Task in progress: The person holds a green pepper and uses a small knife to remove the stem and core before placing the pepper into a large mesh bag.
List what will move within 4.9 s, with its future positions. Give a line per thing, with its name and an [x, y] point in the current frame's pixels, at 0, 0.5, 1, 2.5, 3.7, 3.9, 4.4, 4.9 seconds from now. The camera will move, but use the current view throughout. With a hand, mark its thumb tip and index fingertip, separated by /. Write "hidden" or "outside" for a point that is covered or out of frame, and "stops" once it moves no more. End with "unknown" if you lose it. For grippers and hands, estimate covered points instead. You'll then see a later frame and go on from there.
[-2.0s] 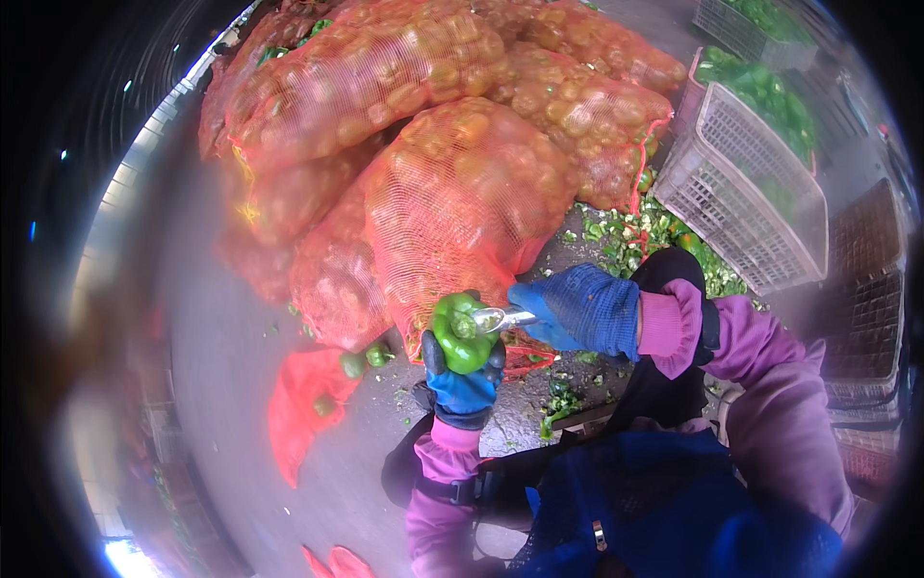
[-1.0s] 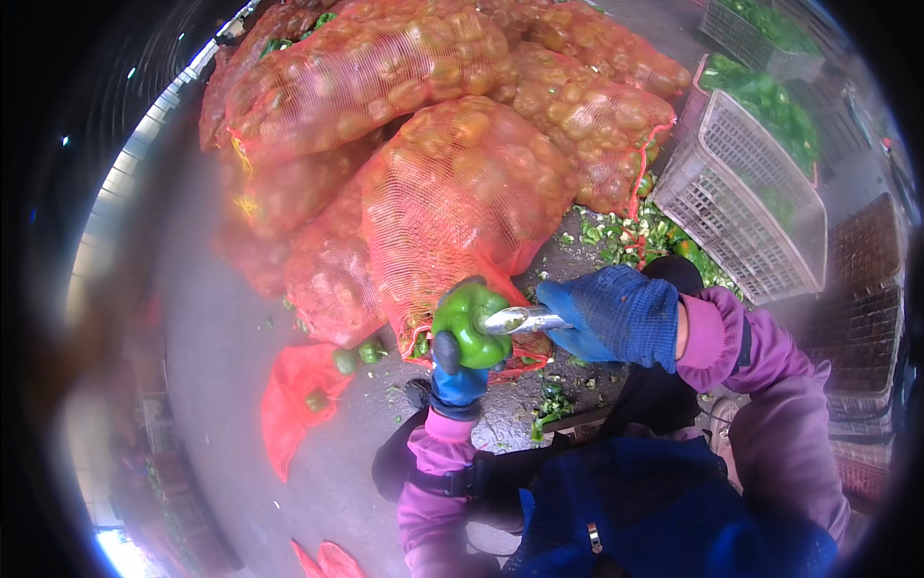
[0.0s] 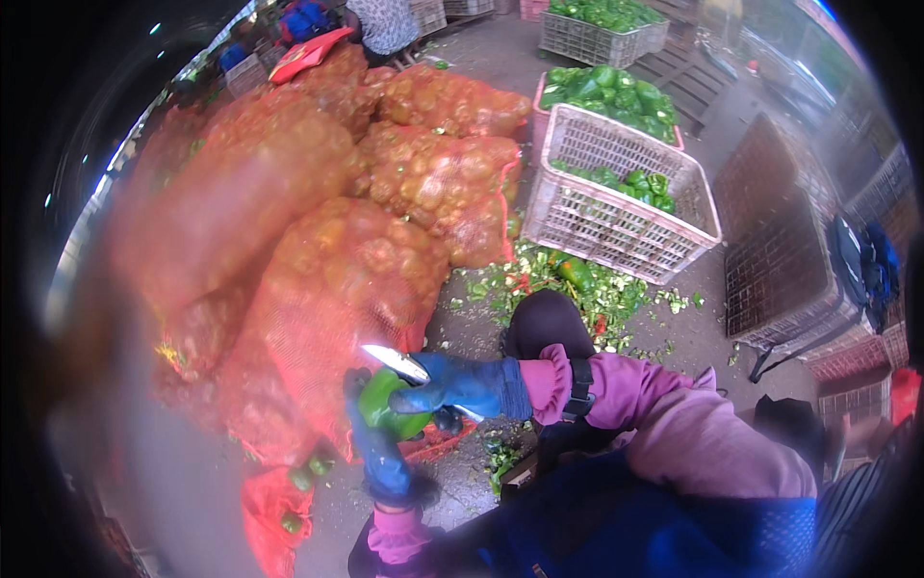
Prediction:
small metal coring knife: [400, 364] [614, 113] [446, 327] [395, 391] [381, 401] [396, 397] [390, 397] [373, 343]
green bell pepper: hidden hidden hidden [363, 432] [350, 420] [364, 416] [358, 413] [358, 403]
left hand: [372, 419]/[357, 373] [348, 460]/[347, 455] [376, 440]/[369, 434] [380, 429]/[347, 391] [328, 418]/[324, 388] [348, 413]/[343, 384] [331, 412]/[330, 382] [330, 411]/[327, 378]
right hand: [399, 402]/[382, 382] [582, 123]/[581, 103] [456, 348]/[442, 334] [413, 413]/[375, 381] [404, 406]/[398, 393] [413, 395]/[409, 386] [406, 403]/[402, 393] [382, 394]/[379, 399]

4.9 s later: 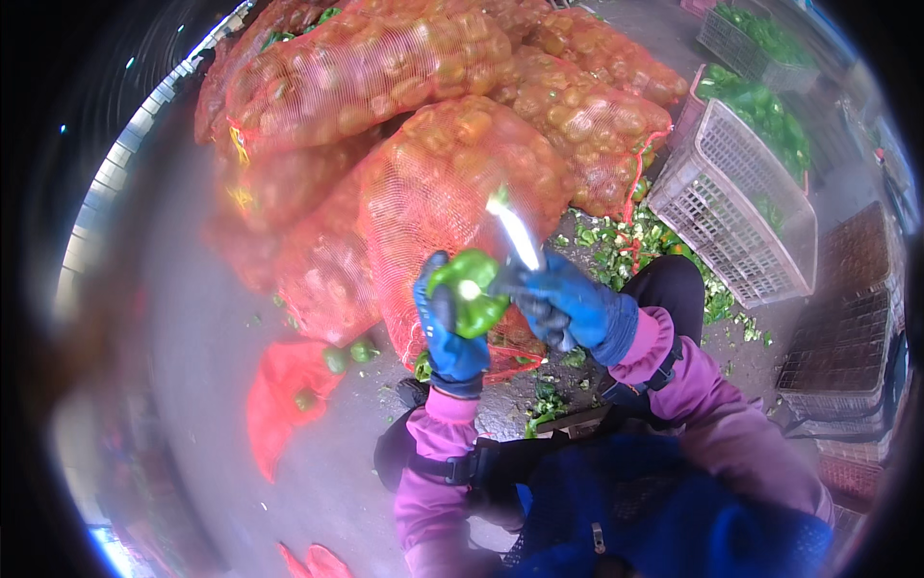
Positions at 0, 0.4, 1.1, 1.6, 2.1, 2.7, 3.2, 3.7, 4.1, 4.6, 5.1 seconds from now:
small metal coring knife: [515, 236] [547, 259] [719, 221] [649, 205] [568, 224] [615, 217] [566, 259] [515, 302] [535, 331] [538, 344] [529, 348]
green bell pepper: [468, 293] [477, 296] [699, 159] hidden hidden hidden hidden hidden hidden hidden hidden
damaged green bell pepper: hidden hidden hidden [419, 367] [419, 367] [419, 367] [481, 377] [500, 333] [502, 355] [513, 367] [510, 375]
left hand: [438, 292]/[439, 257] [430, 291]/[456, 251] [567, 226]/[570, 193] [409, 394]/[407, 393] [457, 357]/[441, 350] [457, 372]/[431, 364] [480, 369]/[465, 364] [501, 335]/[466, 291] [526, 362]/[491, 309] [523, 362]/[495, 320] [505, 348]/[511, 332]
right hand: [508, 290]/[495, 296] [565, 277]/[562, 266] [729, 185]/[714, 177] [636, 191]/[609, 179] [555, 239]/[542, 235] [592, 244]/[591, 227] [564, 257]/[564, 247] [511, 341]/[498, 296] [543, 360]/[511, 322] [582, 344]/[558, 312] [542, 340]/[536, 330]

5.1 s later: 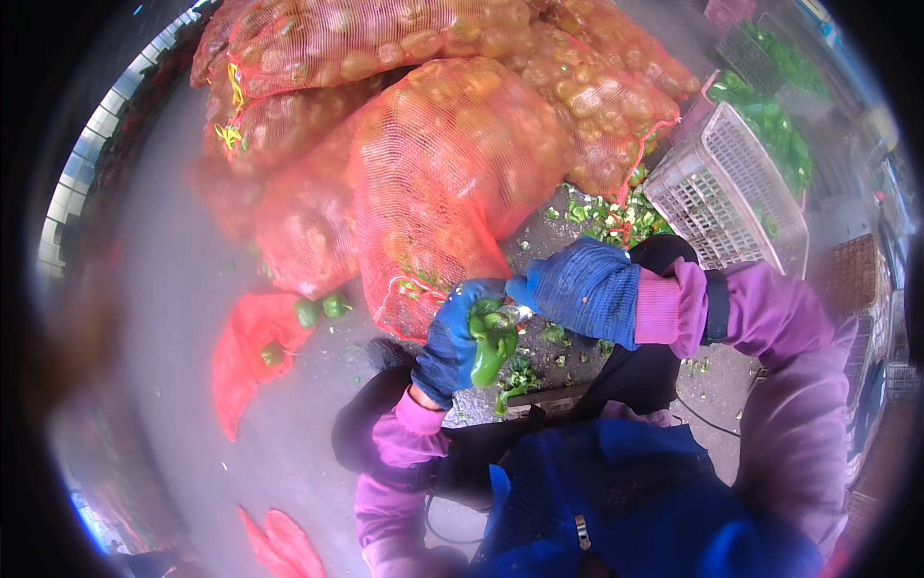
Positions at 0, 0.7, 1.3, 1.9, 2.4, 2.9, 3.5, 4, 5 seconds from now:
small metal coring knife: [518, 311] [512, 221] [514, 291] [493, 270] [514, 256] [535, 201] [525, 217] [542, 285] [529, 284]
damaged green bell pepper: [492, 341] [493, 306] [497, 325] [461, 275] [494, 283] [529, 287] [514, 311] [507, 318] [505, 305]
left hand: [493, 308]/[499, 293] [474, 265]/[482, 240] [477, 279]/[505, 270] [471, 272]/[452, 238] [490, 263]/[481, 232] [509, 271]/[510, 250] [472, 251]/[544, 257] [506, 275]/[520, 256] [512, 286]/[506, 249]
right hand: [534, 304]/[527, 293] [497, 247]/[495, 242] [536, 271]/[546, 265] [475, 296]/[478, 291] [520, 267]/[521, 238] [501, 246]/[501, 246] [531, 234]/[521, 207] [577, 290]/[569, 266] [526, 315]/[524, 311]

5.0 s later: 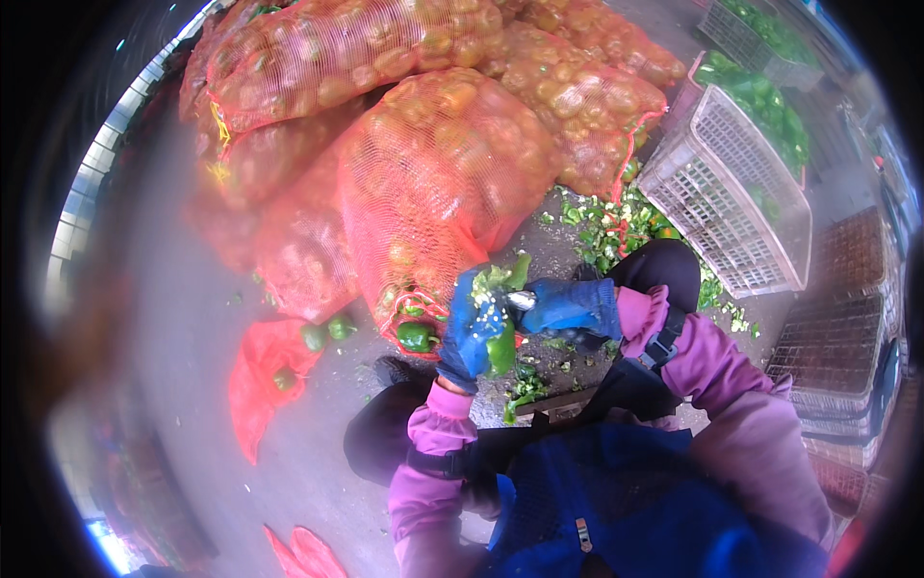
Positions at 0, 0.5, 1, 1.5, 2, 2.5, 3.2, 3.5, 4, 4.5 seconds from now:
small metal coring knife: [520, 299] [519, 297] [518, 261] [544, 213] [543, 230] [541, 248] [508, 277] [475, 275] [502, 251] [509, 309]
damaged green bell pepper: [498, 321] [506, 330] [525, 353] [480, 303] hidden hidden hidden hidden hidden hidden
green bell pepper: [417, 337] [417, 337] [417, 337] [417, 337] [417, 337] [417, 337] [421, 330] [415, 291] [460, 304] [446, 337]
left hand: [499, 306]/[492, 267] [503, 300]/[509, 274] [518, 301]/[539, 298] [454, 247]/[493, 242] [681, 109]/[668, 93] [414, 345]/[410, 352] [399, 330]/[409, 322] [421, 305]/[372, 282] [514, 344]/[468, 278] [457, 356]/[417, 293]
right hand: [518, 330]/[518, 326] [528, 329]/[528, 330] [506, 292]/[502, 266] [529, 226]/[536, 213] [551, 262]/[550, 247] [543, 272]/[535, 244] [498, 300]/[494, 288] [474, 284]/[453, 285] [509, 312]/[467, 245] [549, 313]/[519, 282]

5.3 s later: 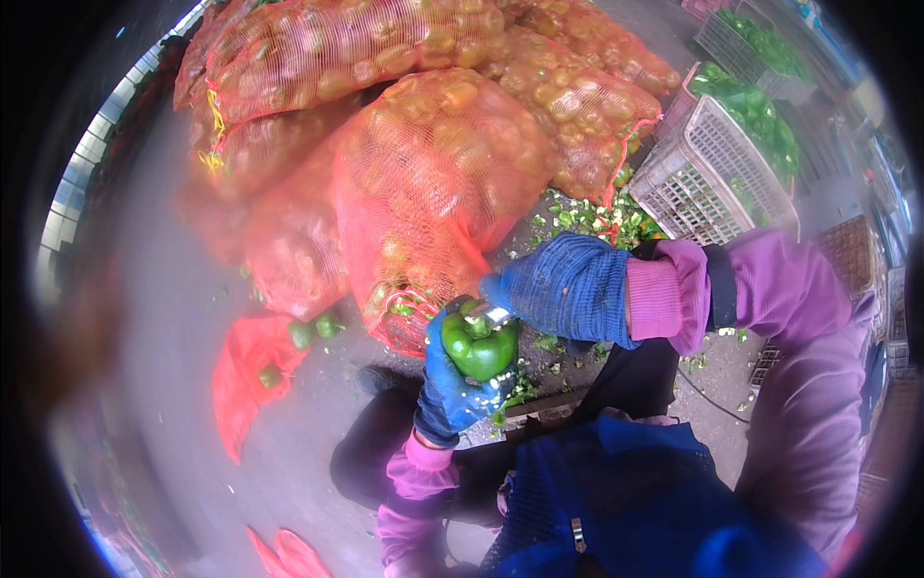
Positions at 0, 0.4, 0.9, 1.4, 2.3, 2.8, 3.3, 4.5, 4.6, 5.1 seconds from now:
small metal coring knife: [494, 314] [516, 308] [517, 288] [475, 284] [529, 329] [531, 277] [537, 215] [573, 78] [574, 70] [355, 380]
green bell pepper: [479, 341] [488, 331] [462, 320] [465, 325] [500, 348] [480, 316] [515, 328] hidden hidden hidden
left hand: [450, 322]/[469, 310] [474, 323]/[482, 300] [499, 342]/[439, 291] [492, 335]/[437, 289] [509, 355]/[507, 315] [505, 341]/[465, 282] [535, 356]/[494, 294] [291, 455]/[262, 476] [316, 464]/[296, 484] [554, 526]/[561, 537]
right hand: [513, 309]/[516, 303] [548, 302]/[542, 292] [513, 337]/[475, 294] [494, 293]/[475, 265] [565, 328]/[532, 304] [522, 324]/[491, 281] [546, 248]/[527, 215] [547, 92]/[542, 93] [495, 78]/[492, 77] [363, 371]/[353, 365]

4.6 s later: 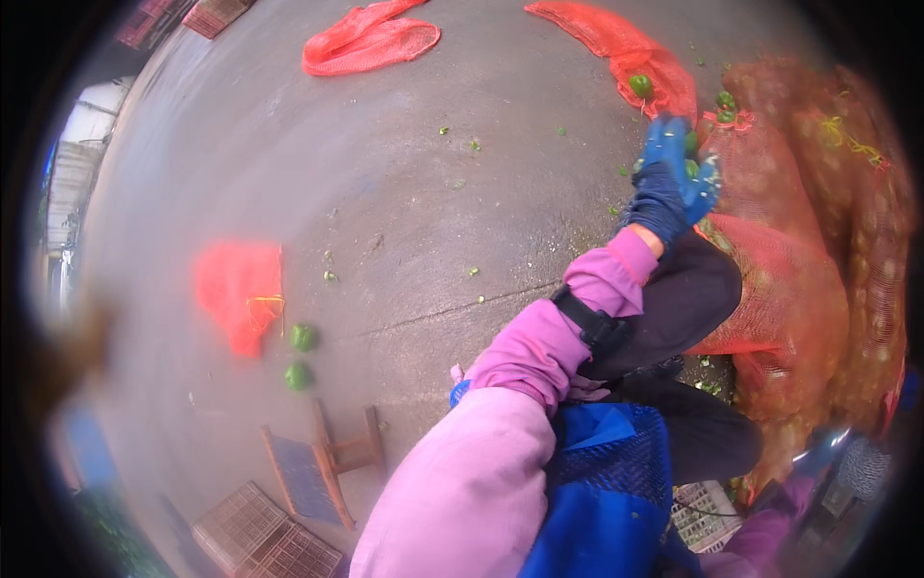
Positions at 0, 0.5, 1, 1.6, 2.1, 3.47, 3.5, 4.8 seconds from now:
small metal coring knife: [823, 445] [704, 213] [692, 185] [573, 147] [505, 170] [471, 158] [494, 158] [816, 245]
green bell pepper: [302, 337] [302, 337] [302, 337] [282, 338] [296, 318] [445, 148] [469, 147] hidden
green bell pepper: [297, 376] [297, 376] [297, 376] [297, 376] [297, 376] [469, 201] [492, 203] [777, 186]
left hand: [700, 165]/[678, 125] [421, 347]/[398, 351] [400, 351]/[386, 355] [308, 342]/[291, 362] [321, 346]/[308, 354] [468, 210]/[445, 192] [490, 209]/[467, 188] [785, 150]/[793, 170]
right hand: [837, 391]/[834, 387] [716, 228]/[716, 217] [700, 199]/[699, 192] [584, 146]/[580, 141] [509, 170]/[510, 166] [461, 173]/[464, 167] [483, 171]/[485, 165] [812, 251]/[830, 214]

